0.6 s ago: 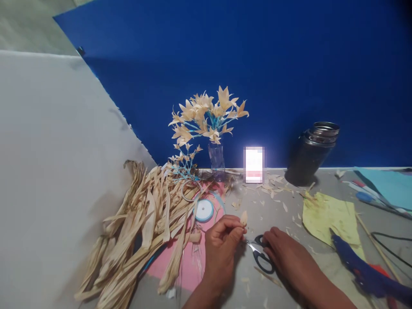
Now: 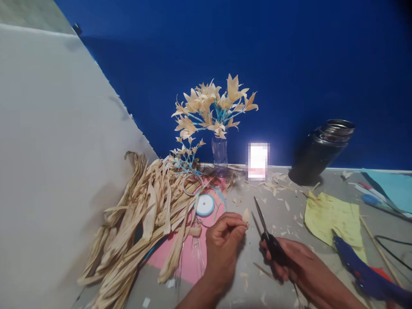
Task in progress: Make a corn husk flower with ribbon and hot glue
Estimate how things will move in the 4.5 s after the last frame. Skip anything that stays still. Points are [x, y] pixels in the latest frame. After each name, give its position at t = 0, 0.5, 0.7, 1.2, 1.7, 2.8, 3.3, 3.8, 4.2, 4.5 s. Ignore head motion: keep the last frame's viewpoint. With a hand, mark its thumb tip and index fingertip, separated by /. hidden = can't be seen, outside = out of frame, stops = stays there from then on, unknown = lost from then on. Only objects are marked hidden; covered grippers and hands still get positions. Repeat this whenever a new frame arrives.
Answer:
small black-handled scissors: [268, 236] [273, 253] [268, 251] [267, 250] [267, 251] [264, 239] [264, 233] stops
corn husk petal: [246, 216] [250, 219] [250, 219] [252, 222] [254, 223] [260, 229] [276, 229] [270, 239] stops
left hand: [244, 226]/[245, 229] [250, 228]/[250, 231] [252, 229]/[253, 232] [253, 232]/[256, 237] [254, 234]/[255, 238] [261, 234]/[256, 234] [269, 238]/[261, 240] [272, 239]/[265, 240] [272, 240]/[266, 241] [265, 237]/[261, 239]
right hand: [276, 238]/[264, 248] [269, 274]/[262, 272] [268, 264]/[260, 272] [267, 265]/[268, 278] [262, 266]/[272, 281] [278, 246]/[276, 245] [280, 228]/[274, 228] [273, 232]/[272, 235] [269, 234]/[269, 238] [270, 240]/[271, 242]

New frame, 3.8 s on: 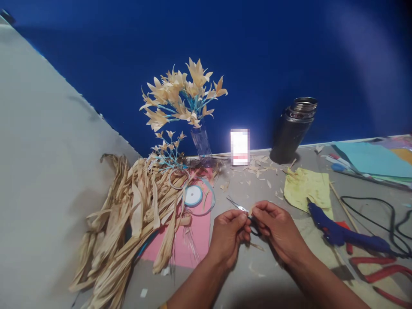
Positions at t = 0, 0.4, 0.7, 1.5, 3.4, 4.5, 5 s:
blue hot glue gun: [337, 233] [337, 233] [337, 233] [337, 233] hidden [333, 221] [382, 239]
corn husk petal: [250, 215] [249, 214] [248, 216] [251, 219] [292, 196] [296, 196] [291, 202]
left hand: [250, 214]/[246, 217] [251, 216]/[248, 218] [245, 214]/[242, 217] [250, 216]/[246, 218] [296, 190]/[289, 192] [299, 188]/[290, 191] [295, 200]/[286, 203]
right hand: [251, 208]/[253, 212] [248, 210]/[251, 214] [250, 216]/[253, 218] [259, 220]/[252, 221] unknown

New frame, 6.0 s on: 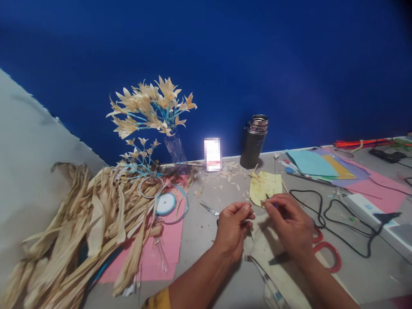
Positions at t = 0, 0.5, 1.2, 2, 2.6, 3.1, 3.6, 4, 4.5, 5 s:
corn husk petal: [252, 209] [254, 205] [252, 211] [239, 226] [233, 228] [228, 219] [227, 220] [236, 227] [240, 217] [232, 213]
left hand: [254, 205]/[250, 207] [258, 208]/[255, 210] [254, 210]/[248, 213] [240, 220]/[239, 222] [238, 223]/[238, 231] [234, 223]/[234, 225] [235, 224]/[235, 228] [240, 239]/[239, 246] [241, 224]/[240, 224] [231, 219]/[229, 223]
right hand: [266, 203]/[265, 206] [257, 201]/[258, 203] [259, 211]/[259, 210] [248, 222]/[242, 220] [244, 223]/[237, 227] [248, 220]/[243, 222] [245, 219]/[240, 222] [236, 227]/[239, 235] [240, 215]/[241, 220] [251, 212]/[248, 215]

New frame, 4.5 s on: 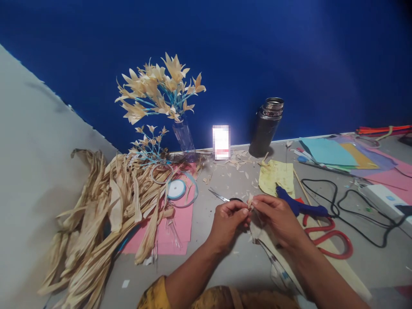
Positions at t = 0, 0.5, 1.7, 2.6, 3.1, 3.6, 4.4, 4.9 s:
blue hot glue gun: [298, 206] [298, 206] [298, 206] [298, 206] [298, 206] [298, 206] [295, 204] [303, 198]
corn husk petal: [250, 203] [241, 199] [215, 190] [238, 201] [238, 197] [251, 205] [252, 177] [264, 184]
corn husk petal: hidden hidden [235, 158] [247, 208] [248, 205] [254, 203] [257, 181] [266, 186]
left hand: [251, 209]/[249, 210] [240, 205]/[238, 208] [217, 194]/[214, 200] [241, 209]/[236, 211] [243, 208]/[240, 210] [253, 211]/[249, 213] [260, 180]/[254, 185] [271, 182]/[262, 186]
right hand: [250, 200]/[251, 206] [261, 198]/[257, 202] [235, 159]/[236, 160] [261, 202]/[255, 203] [248, 208]/[248, 203] [252, 205]/[251, 210] [309, 210]/[294, 196] [303, 202]/[297, 197]

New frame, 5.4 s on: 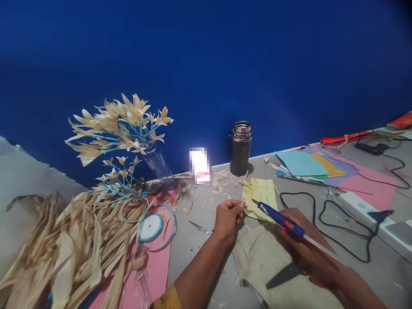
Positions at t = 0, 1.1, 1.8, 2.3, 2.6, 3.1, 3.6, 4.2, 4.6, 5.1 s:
blue hot glue gun: [282, 221] [283, 222] [283, 217] [282, 227] [277, 226] [272, 224] [278, 226] stops
corn husk petal: [244, 204] [242, 198] [244, 198] [244, 197] [242, 196] [245, 208] [248, 218] [251, 219] [250, 220] [244, 233]
corn husk petal: [245, 207] [244, 202] [247, 202] [247, 202] [245, 201] [247, 212] [250, 220] [253, 223] [253, 224] [245, 240]
left hand: [249, 203]/[245, 208] [246, 203]/[243, 205] [248, 205]/[244, 207] [247, 204]/[245, 207] [245, 203]/[242, 206] [248, 210]/[245, 214] [250, 220]/[248, 221] [256, 225]/[253, 225] [257, 225]/[251, 224] [249, 241]/[246, 241]
right hand: [278, 228]/[277, 226] [281, 226]/[273, 221] [288, 221]/[279, 217] [284, 228]/[276, 222] [281, 224]/[273, 220] [275, 220]/[269, 220] [257, 219]/[255, 224] [254, 214]/[255, 217] [254, 217]/[252, 219] [250, 240]/[248, 241]

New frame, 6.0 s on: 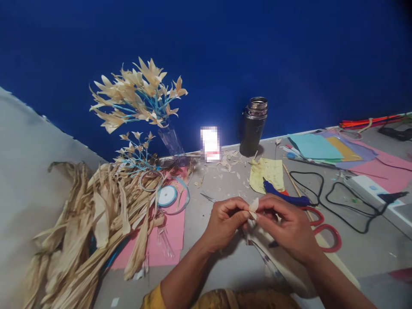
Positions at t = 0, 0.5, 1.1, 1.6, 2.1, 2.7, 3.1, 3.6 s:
corn husk petal: [251, 211] [245, 210] [252, 211] [251, 213] [250, 209] [251, 211] [252, 213] [251, 220]
corn husk petal: [254, 206] [253, 211] [259, 214] [258, 214] [255, 209] [255, 215] stops
left hand: [256, 213]/[252, 217] [249, 219]/[246, 222] [256, 217]/[254, 217] [257, 212]/[252, 219] [252, 208]/[249, 216] [258, 214]/[253, 217] [259, 215]/[254, 219] [261, 225]/[253, 228]
right hand: [257, 212]/[257, 217] [254, 213]/[251, 193] [264, 211]/[257, 214] [262, 211]/[256, 214] [258, 209]/[254, 208] [257, 209]/[256, 214] stops

